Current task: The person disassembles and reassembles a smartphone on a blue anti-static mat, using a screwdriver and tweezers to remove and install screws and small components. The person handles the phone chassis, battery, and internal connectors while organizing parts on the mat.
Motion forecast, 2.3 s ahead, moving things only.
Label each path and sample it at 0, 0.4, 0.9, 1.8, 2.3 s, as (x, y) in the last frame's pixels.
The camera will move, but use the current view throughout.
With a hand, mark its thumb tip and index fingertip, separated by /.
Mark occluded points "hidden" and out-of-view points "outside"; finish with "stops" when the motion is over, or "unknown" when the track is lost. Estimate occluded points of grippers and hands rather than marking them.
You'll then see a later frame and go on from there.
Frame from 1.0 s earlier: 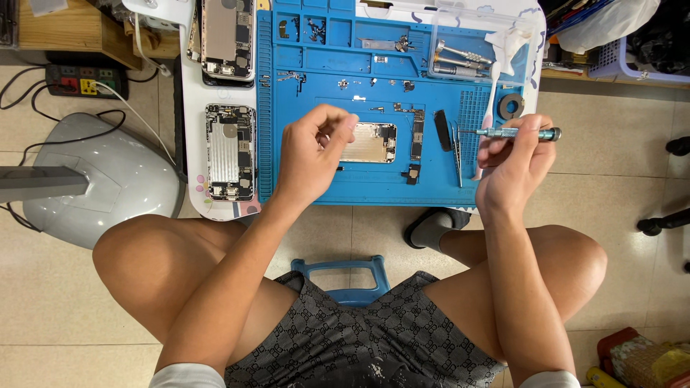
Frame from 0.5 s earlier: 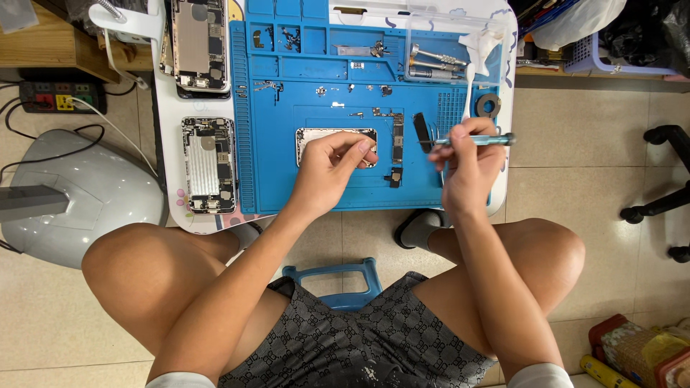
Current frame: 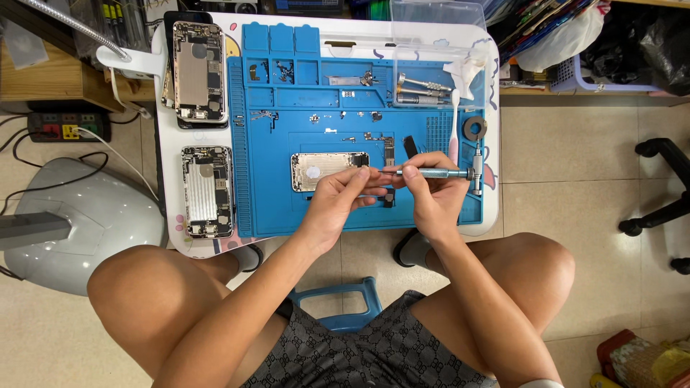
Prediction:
blue precision screwdriver: (429, 172) (426, 173) (426, 173) (393, 160) (387, 162)
left hand: (369, 169)/(384, 171) (371, 173)/(387, 176) (369, 172)/(384, 173) (376, 208)/(360, 174) (379, 210)/(359, 173)
right hand: (401, 164)/(402, 167) (397, 166)/(399, 172) (397, 165)/(398, 172) (373, 155)/(378, 162) (369, 158)/(373, 164)

